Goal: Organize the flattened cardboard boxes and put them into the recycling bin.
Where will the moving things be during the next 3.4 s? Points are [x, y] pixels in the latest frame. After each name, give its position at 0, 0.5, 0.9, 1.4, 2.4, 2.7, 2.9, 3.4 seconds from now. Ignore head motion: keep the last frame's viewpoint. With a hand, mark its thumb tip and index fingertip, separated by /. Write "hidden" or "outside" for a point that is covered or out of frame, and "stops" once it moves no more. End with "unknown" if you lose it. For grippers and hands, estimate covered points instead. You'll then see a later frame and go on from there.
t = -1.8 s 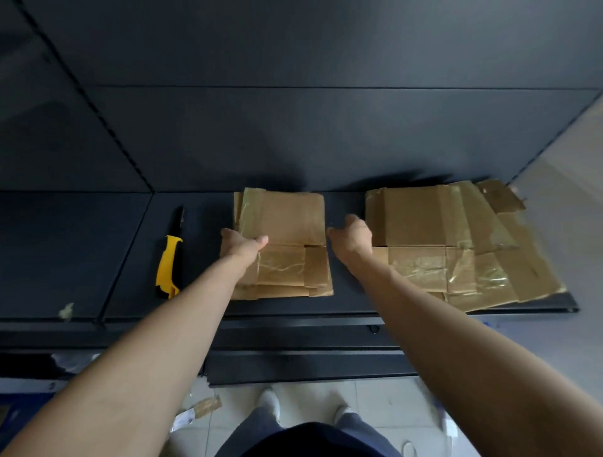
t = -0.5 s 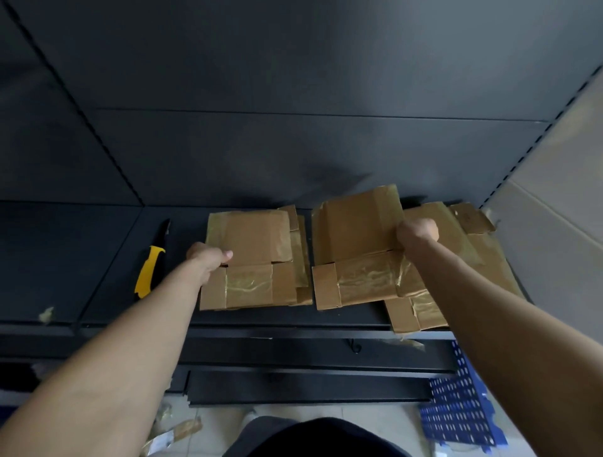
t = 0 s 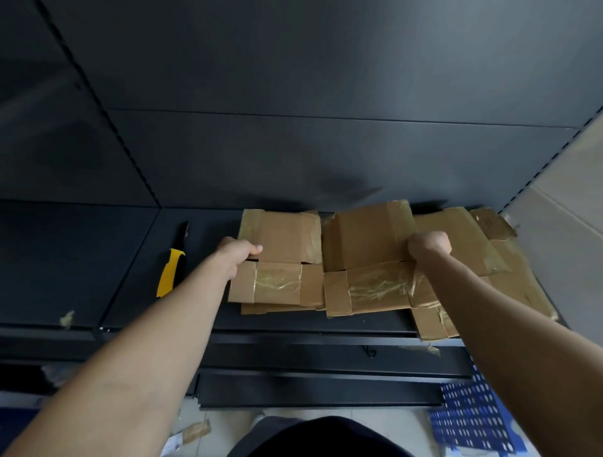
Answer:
small flattened taped cardboard box: [279, 258] [230, 250] [194, 263] [196, 258] [184, 303] outside hidden hidden
medium flattened taped cardboard box: [374, 258] [347, 251] [290, 262] [293, 261] [310, 242] [173, 277] outside hidden
left hand: [264, 248]/[246, 246] [208, 238]/[199, 240] [170, 253]/[153, 256] [171, 244]/[153, 241] [117, 300]/[106, 294] outside unknown
right hand: [415, 242]/[416, 248] [388, 229]/[388, 233] [308, 242]/[325, 253] [303, 243]/[317, 249] [331, 209]/[343, 200] [192, 219]/[224, 206] outside unknown

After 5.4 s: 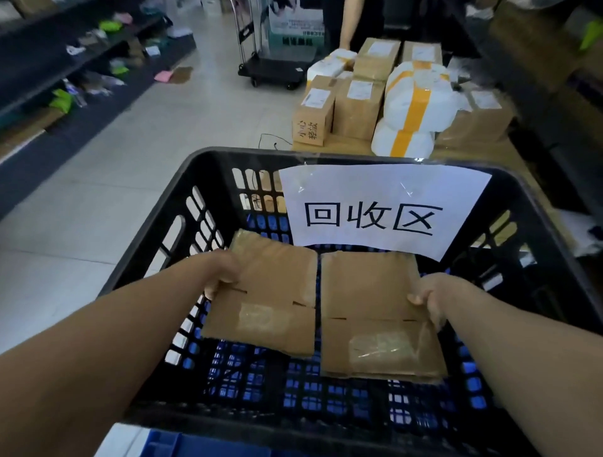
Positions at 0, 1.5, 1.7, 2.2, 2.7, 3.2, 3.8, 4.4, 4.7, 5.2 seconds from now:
small flattened taped cardboard box: [265, 294] [280, 315] [280, 315] hidden hidden hidden hidden hidden hidden hidden
medium flattened taped cardboard box: [376, 314] [388, 324] [388, 324] hidden hidden hidden hidden hidden hidden hidden
left hand: [236, 276]/[232, 269] [307, 250]/[303, 250] [389, 206]/[384, 185] unknown
right hand: [413, 294]/[407, 293] [391, 267]/[395, 260] [444, 235]/[459, 227] unknown

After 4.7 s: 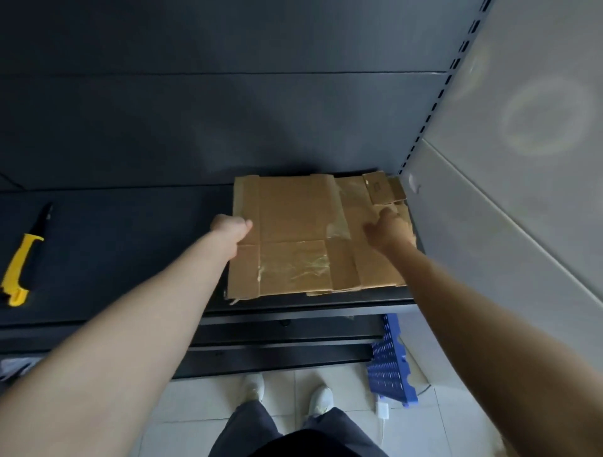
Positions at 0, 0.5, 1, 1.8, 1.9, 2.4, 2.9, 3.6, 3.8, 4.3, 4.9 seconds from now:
large flattened taped cardboard box: [291, 236] [226, 240] [236, 242] hidden hidden hidden hidden hidden hidden hidden hidden
large flattened cardboard box with stamped flap: [369, 236] [344, 235] [341, 218] [236, 235] [236, 235] [236, 235] [236, 235] [245, 243] [244, 241] [232, 243] [80, 267]
flattened cardboard box with bent flap: hidden hidden hidden [360, 222] [360, 222] [357, 231] [353, 244] [342, 243] [342, 245] [339, 244] [248, 196]
left hand: [249, 222]/[239, 226] [182, 226]/[178, 229] [188, 233]/[178, 221] [199, 225]/[186, 205] [217, 210]/[208, 189] [327, 240]/[323, 214] [318, 235]/[316, 231] [232, 248]/[183, 241] [230, 242]/[192, 236] [210, 238]/[186, 236] [15, 282]/outside
right hand: [368, 223]/[382, 215] [355, 243]/[403, 225] [395, 206]/[399, 215] [330, 214]/[351, 215] [355, 220]/[385, 214] [365, 255]/[410, 230] [356, 252]/[402, 228] [345, 249]/[389, 231] [346, 246]/[390, 229] [357, 228]/[377, 223] [268, 151]/[274, 133]

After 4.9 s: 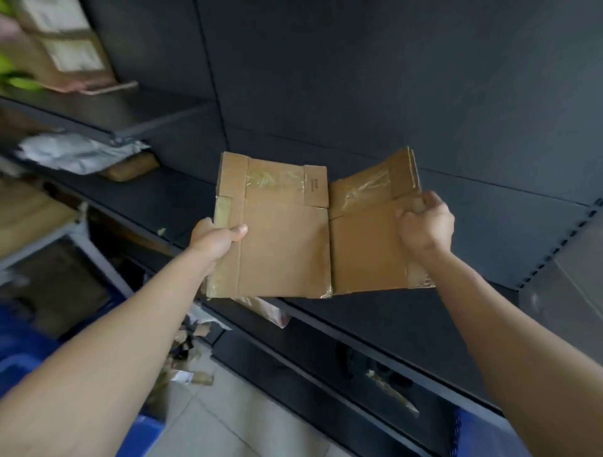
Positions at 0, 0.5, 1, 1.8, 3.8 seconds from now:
large flattened cardboard box with stamped flap: [273, 229] outside outside outside outside
flattened cardboard box with bent flap: [377, 229] [55, 172] outside outside outside
left hand: [246, 223]/[223, 222] outside unknown
right hand: [402, 208]/[410, 200] [71, 136]/[79, 130] outside outside outside

